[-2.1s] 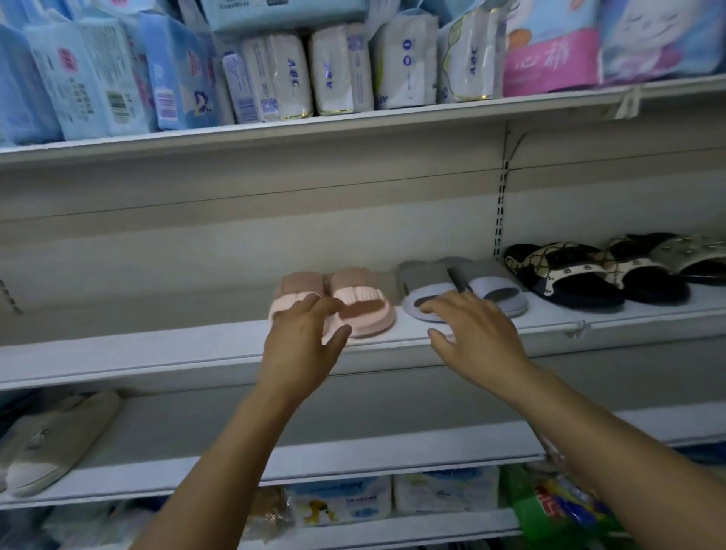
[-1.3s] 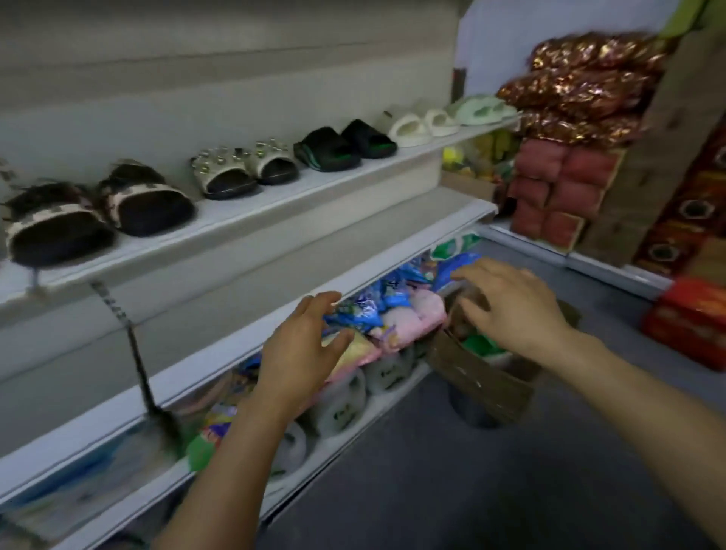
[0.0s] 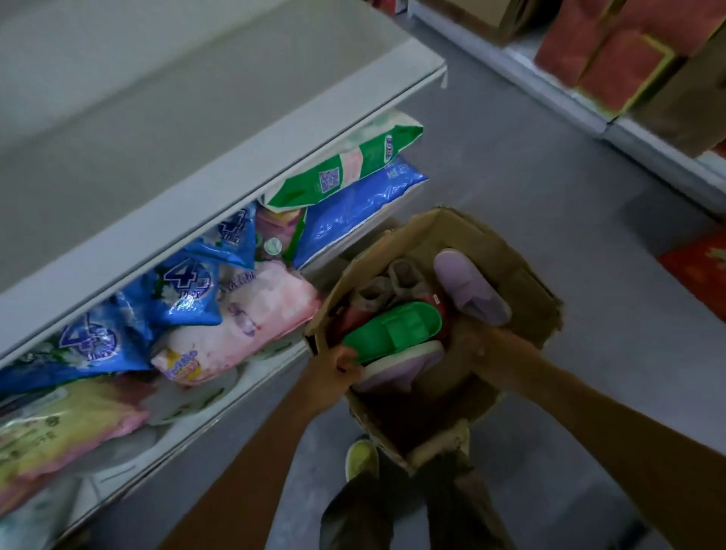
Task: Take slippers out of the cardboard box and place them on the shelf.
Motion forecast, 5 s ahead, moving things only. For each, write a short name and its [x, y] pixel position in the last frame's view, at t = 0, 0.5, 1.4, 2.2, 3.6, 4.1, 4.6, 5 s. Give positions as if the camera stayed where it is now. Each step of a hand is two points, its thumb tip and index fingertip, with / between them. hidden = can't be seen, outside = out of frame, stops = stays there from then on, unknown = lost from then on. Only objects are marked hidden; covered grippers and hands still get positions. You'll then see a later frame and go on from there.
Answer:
green slide slipper: [392, 331] [392, 331] [429, 285] [457, 284] [453, 288] [437, 298] [437, 298] [442, 299]
green slide slipper: hidden hidden [384, 335] [434, 359] [419, 334] [397, 310] stops
left hand: [361, 371]/[356, 356] [384, 355]/[373, 349] [387, 366]/[382, 366] [413, 335]/[412, 327] [404, 300]/[415, 292] [407, 315]/[416, 296] [419, 341]/[418, 297] [423, 345]/[412, 296]
right hand: [462, 345]/[459, 348] [438, 323]/[435, 318] [472, 297]/[470, 305] [492, 304]/[496, 302] [479, 311]/[480, 316] [452, 341]/[465, 330] [452, 318]/[439, 293] [446, 339]/[442, 295]

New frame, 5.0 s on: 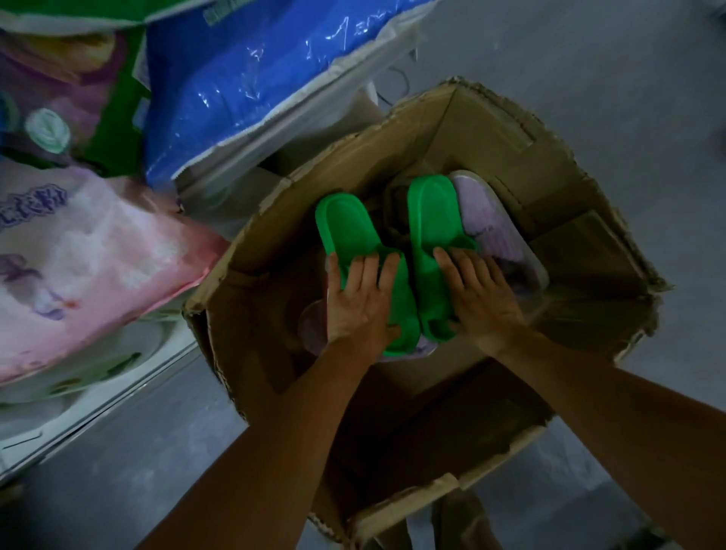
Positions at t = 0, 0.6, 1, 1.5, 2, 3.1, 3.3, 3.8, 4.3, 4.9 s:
green slide slipper: [440, 256] [426, 266] hidden hidden hidden hidden hidden hidden hidden hidden
green slide slipper: [365, 273] [301, 305] hidden hidden hidden hidden hidden hidden hidden hidden
left hand: [400, 329]/[389, 251] [316, 381]/[271, 243] unknown
right hand: [439, 320]/[440, 251] [422, 358]/[410, 205] unknown

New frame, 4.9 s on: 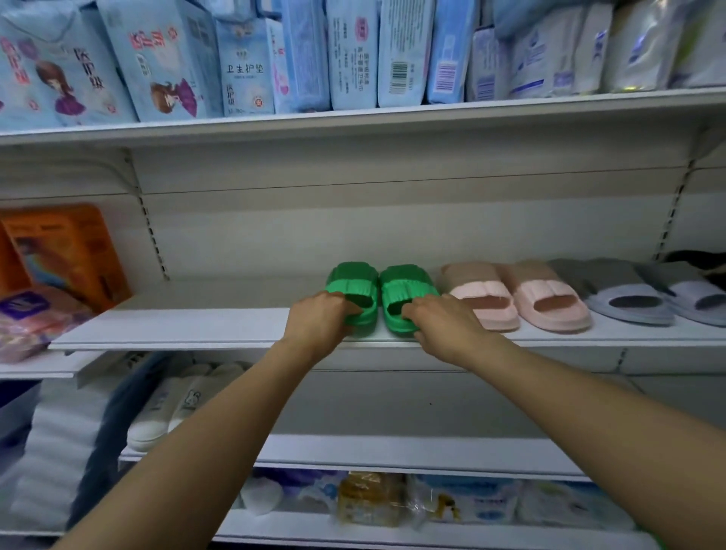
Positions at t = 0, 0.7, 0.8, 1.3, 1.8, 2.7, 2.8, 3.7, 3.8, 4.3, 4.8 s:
left hand: [355, 323]/[364, 303] [474, 309]/[469, 285] [555, 329]/[547, 298] outside outside outside outside outside outside outside outside
right hand: [423, 326]/[409, 318] [590, 321]/[577, 299] [688, 343]/[675, 310] outside unknown

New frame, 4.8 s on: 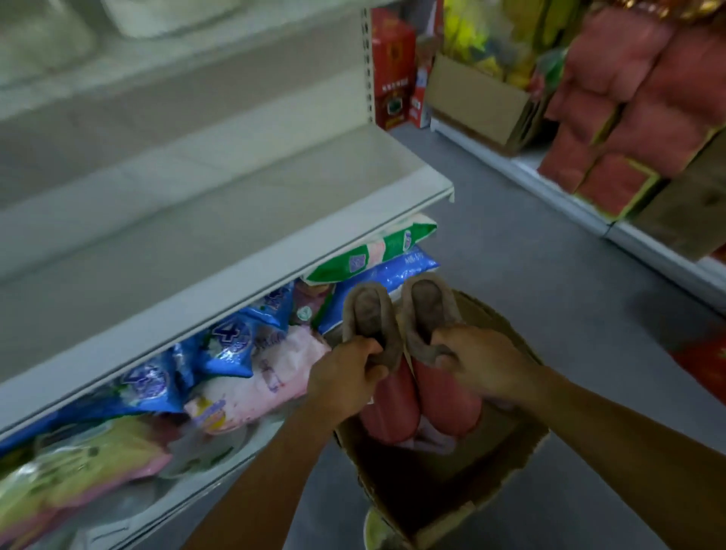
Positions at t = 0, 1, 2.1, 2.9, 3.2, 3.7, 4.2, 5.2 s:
red fur-lined slipper: [381, 366] outside hidden hidden hidden hidden hidden hidden
red fur-lined slipper: [440, 357] outside hidden hidden hidden hidden hidden hidden

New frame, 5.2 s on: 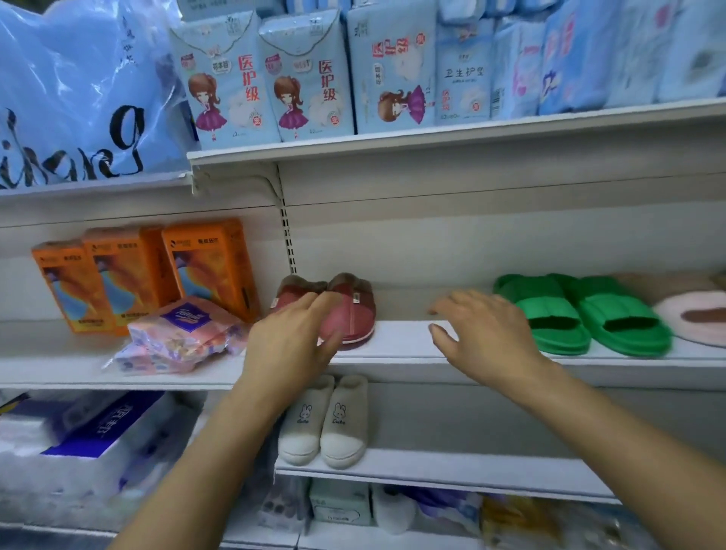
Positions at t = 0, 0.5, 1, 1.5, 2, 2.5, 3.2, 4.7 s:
left hand: [344, 329]/[342, 301] outside unknown
right hand: [430, 323]/[430, 311] outside unknown

